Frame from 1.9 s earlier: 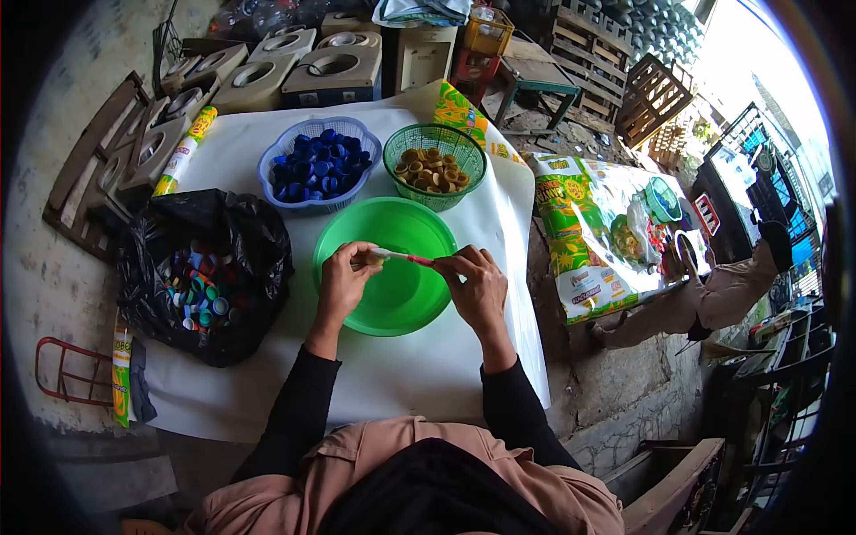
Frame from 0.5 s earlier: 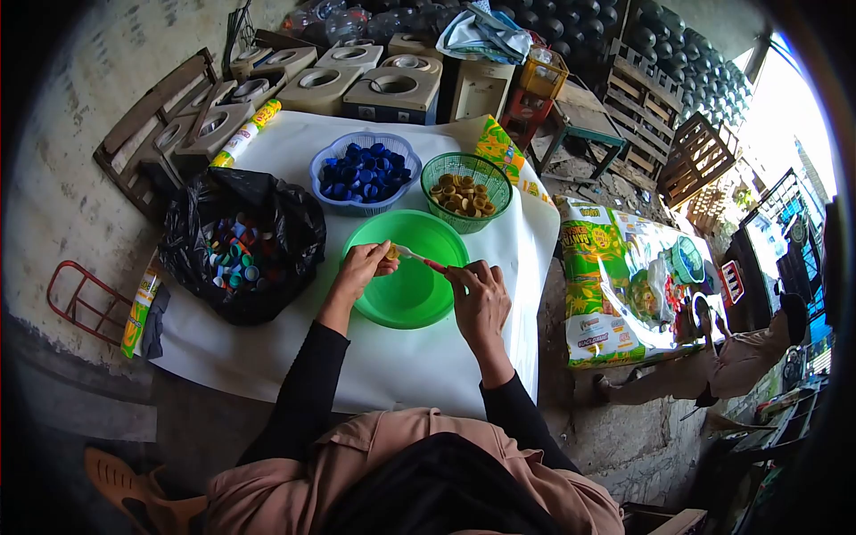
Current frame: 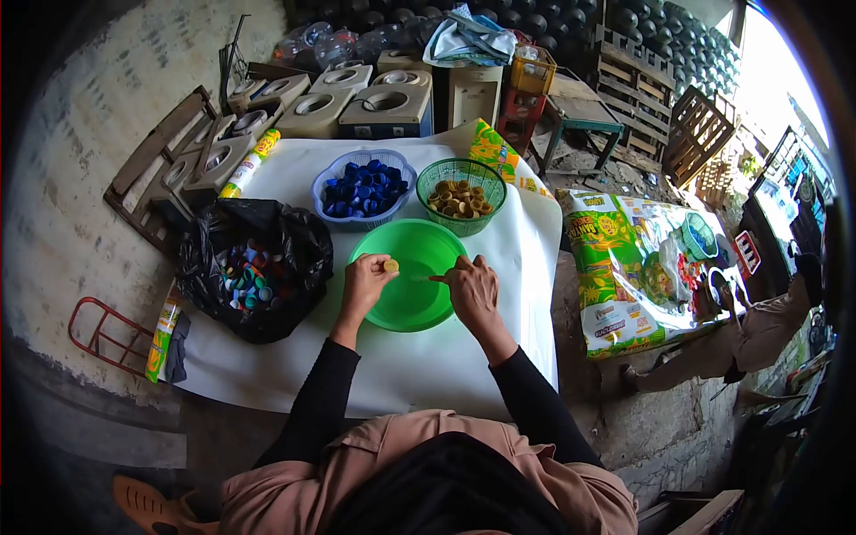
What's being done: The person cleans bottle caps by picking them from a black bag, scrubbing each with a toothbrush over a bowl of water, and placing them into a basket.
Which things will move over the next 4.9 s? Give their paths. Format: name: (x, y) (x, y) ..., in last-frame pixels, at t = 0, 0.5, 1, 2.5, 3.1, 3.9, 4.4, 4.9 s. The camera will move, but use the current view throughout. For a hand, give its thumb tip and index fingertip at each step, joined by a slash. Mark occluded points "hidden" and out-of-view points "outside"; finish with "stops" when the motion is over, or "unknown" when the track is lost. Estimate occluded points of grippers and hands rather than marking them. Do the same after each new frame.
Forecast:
gold bottle cap: (391, 266) (392, 271) (399, 251) hidden hidden hidden hidden hidden
gold bottle cap: hidden hidden hidden hidden (254, 244) (397, 273) (390, 274) (388, 267)
left hand: (395, 272)/(388, 260) (396, 278)/(390, 265) (402, 261)/(400, 248) (229, 273)/(228, 271) (255, 247)/(253, 250) (400, 272)/(403, 263) (396, 280)/(394, 262) (386, 265)/(390, 259)
right hand: (448, 277)/(446, 274) (450, 288)/(451, 286) (456, 298)/(460, 294) (461, 299)/(461, 292) (453, 286)/(449, 279) (460, 294)/(456, 287) (451, 288)/(443, 282) (453, 280)/(436, 276)

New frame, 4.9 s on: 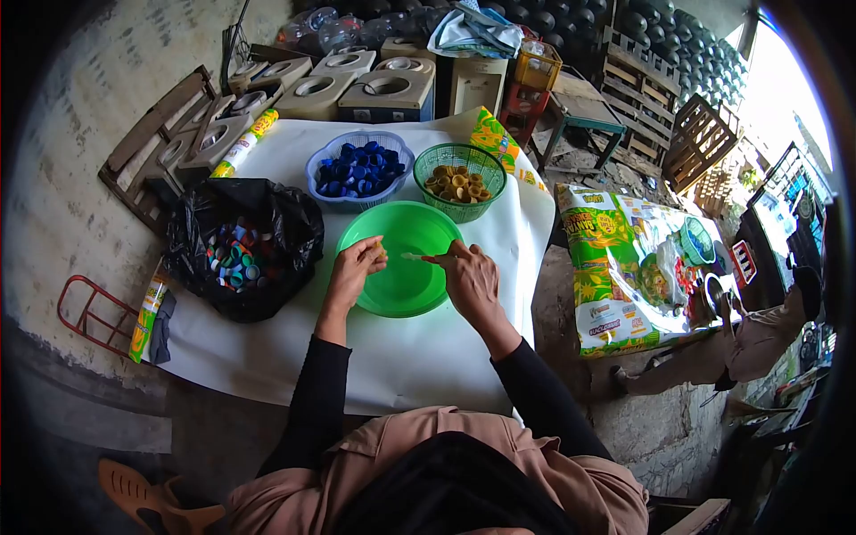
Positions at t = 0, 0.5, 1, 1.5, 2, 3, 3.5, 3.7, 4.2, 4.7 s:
red and white toothbrush: (428, 258) (409, 262) (423, 264) (429, 259) (422, 258) (418, 257) (422, 258) (433, 256) (417, 256) (422, 257)
left hand: (378, 247)/(383, 242) (367, 241)/(381, 243) (384, 259)/(378, 247) (387, 266)/(379, 250) (383, 262)/(376, 255) (388, 255)/(381, 250) (385, 254)/(384, 244) (389, 258)/(386, 241) stops

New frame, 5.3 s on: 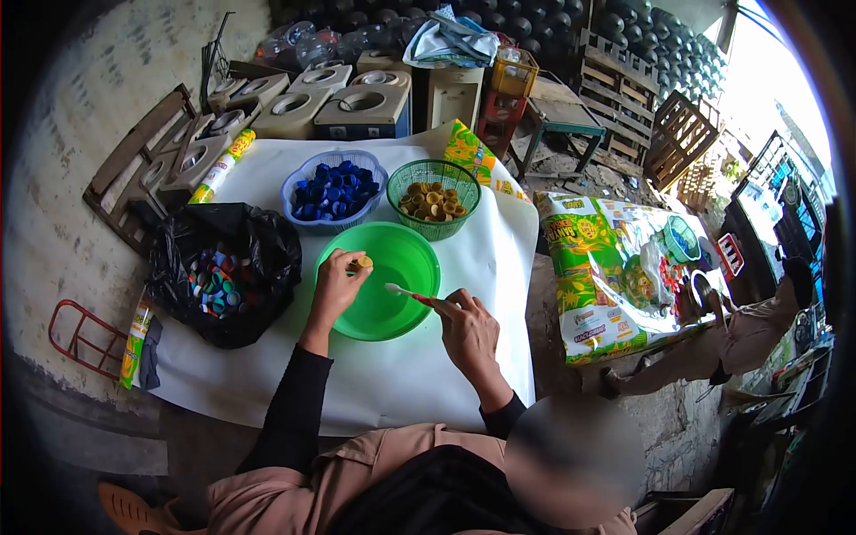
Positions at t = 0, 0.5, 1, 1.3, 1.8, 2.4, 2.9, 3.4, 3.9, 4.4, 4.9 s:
red and white toothbrush: (419, 297) (425, 297) (400, 282) (391, 287) (401, 288) (403, 280) (388, 279) (387, 286) (385, 285) (391, 281) (401, 287)
gold bottle cap: (364, 263) (405, 206) (356, 267) (360, 269) (356, 277) (356, 282) (357, 282) (355, 280) (355, 281) (354, 276) (366, 279)
left hand: (368, 269)/(362, 255) (397, 199)/(405, 207) (350, 262)/(359, 262) (349, 264)/(362, 265) (362, 283)/(354, 267) (360, 289)/(355, 273) (358, 286)/(352, 272) (356, 282)/(350, 275) (357, 282)/(351, 273) (358, 286)/(353, 269) (359, 276)/(362, 272)
right hand: (440, 310)/(433, 301) (444, 312)/(439, 304) (427, 292)/(414, 284) (420, 299)/(410, 290) (419, 292)/(404, 287) (425, 289)/(413, 281) (413, 292)/(407, 285) (410, 297)/(407, 292) (411, 296)/(406, 290) (413, 294)/(405, 288) (422, 302)/(418, 296)

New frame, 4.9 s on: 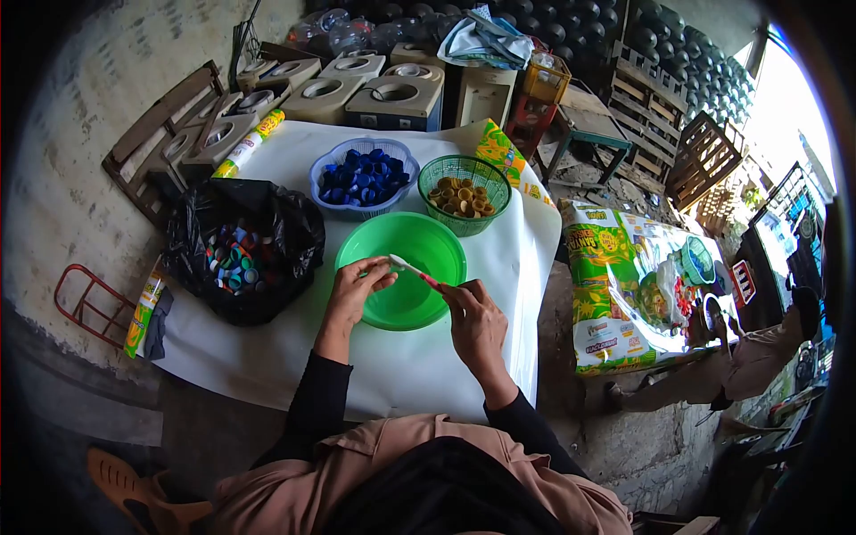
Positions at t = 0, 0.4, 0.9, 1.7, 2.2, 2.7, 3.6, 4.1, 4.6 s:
red and white toothbrush: (428, 280) (442, 296) (443, 304) (436, 311) (436, 313) (436, 310) (444, 311) (449, 312) (434, 305)
gold bottle cap: (392, 269) (385, 276) (456, 190) hidden hidden hidden hidden hidden hidden
left hand: (385, 265)/(388, 261) (391, 277)/(386, 267) (450, 191)/(431, 161) (227, 292)/(222, 286) (209, 282)/(193, 278) (203, 255)/(192, 246) (221, 258)/(224, 245) (223, 256)/(221, 251) (312, 262)/(318, 255)
right hand: (448, 297)/(444, 290) (459, 311)/(457, 303) (464, 321)/(459, 312) (457, 336)/(451, 315) (450, 341)/(447, 321) (448, 340)/(446, 320) (454, 338)/(453, 320) (455, 338)/(456, 321) (451, 330)/(448, 314)

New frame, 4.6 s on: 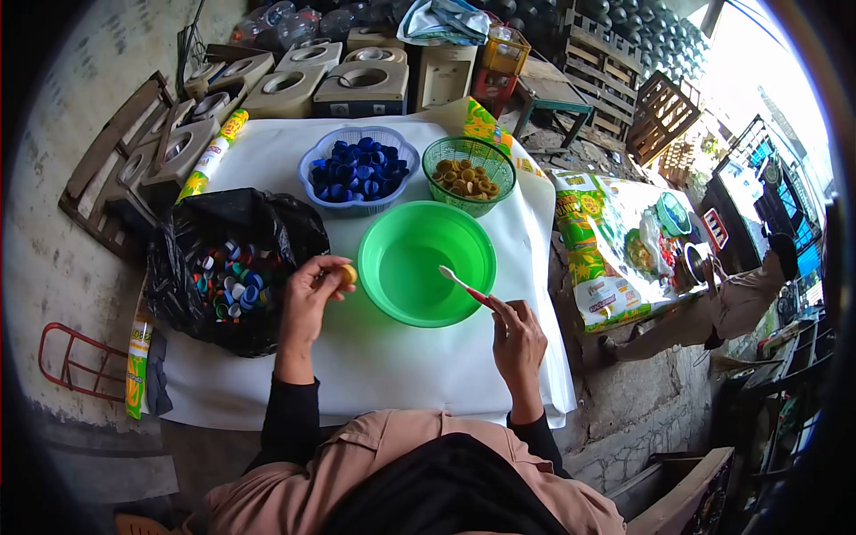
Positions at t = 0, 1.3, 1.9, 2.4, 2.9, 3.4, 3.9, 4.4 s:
red and white toothbrush: (475, 293) (455, 271) (453, 273) (441, 273) (455, 265) (438, 275) (457, 268) (468, 263)
gold bottle cap: (346, 274) (404, 253) (403, 256) (403, 260) (401, 257) (396, 259) (400, 263) (412, 264)
left hand: (340, 270)/(345, 261) (409, 258)/(409, 243) (404, 252)/(411, 243) (398, 246)/(411, 247) (398, 244)/(406, 240) (394, 244)/(402, 246) (401, 248)/(400, 247) (414, 266)/(409, 252)
right hand: (497, 314)/(491, 299) (476, 280)/(468, 273) (475, 285)/(471, 277) (464, 286)/(461, 278) (478, 279)/(468, 269) (460, 287)/(456, 279) (480, 278)/(465, 269) (489, 272)/(484, 268)

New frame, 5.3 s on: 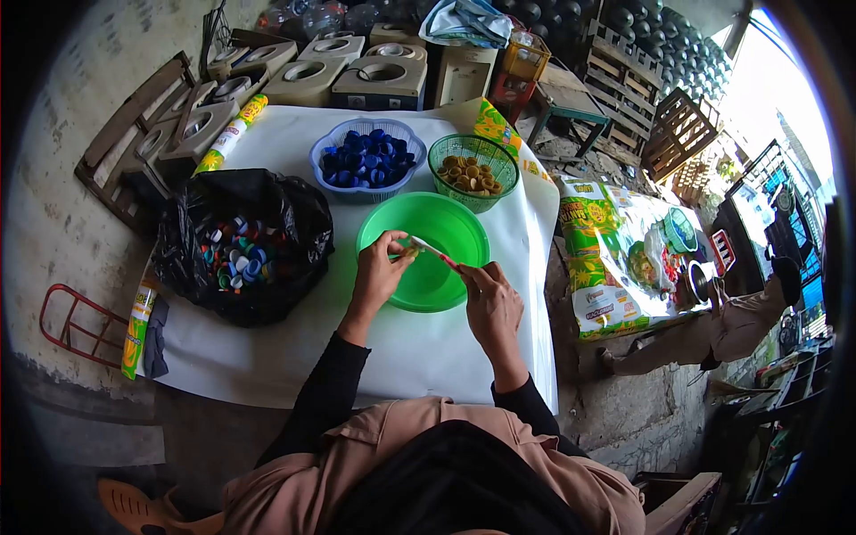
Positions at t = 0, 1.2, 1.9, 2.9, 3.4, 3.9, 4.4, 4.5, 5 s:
gold bottle cap: (408, 249) (405, 243) (403, 241) (399, 243) (397, 241) (390, 234) (407, 239) (406, 235) (398, 233)
left hand: (409, 257)/(404, 236) (398, 237)/(404, 235) (401, 250)/(398, 237) (403, 249)/(398, 241) (400, 249)/(398, 229) (396, 233)/(397, 226) (399, 234)/(413, 234) (397, 232)/(411, 233) (387, 231)/(400, 228)

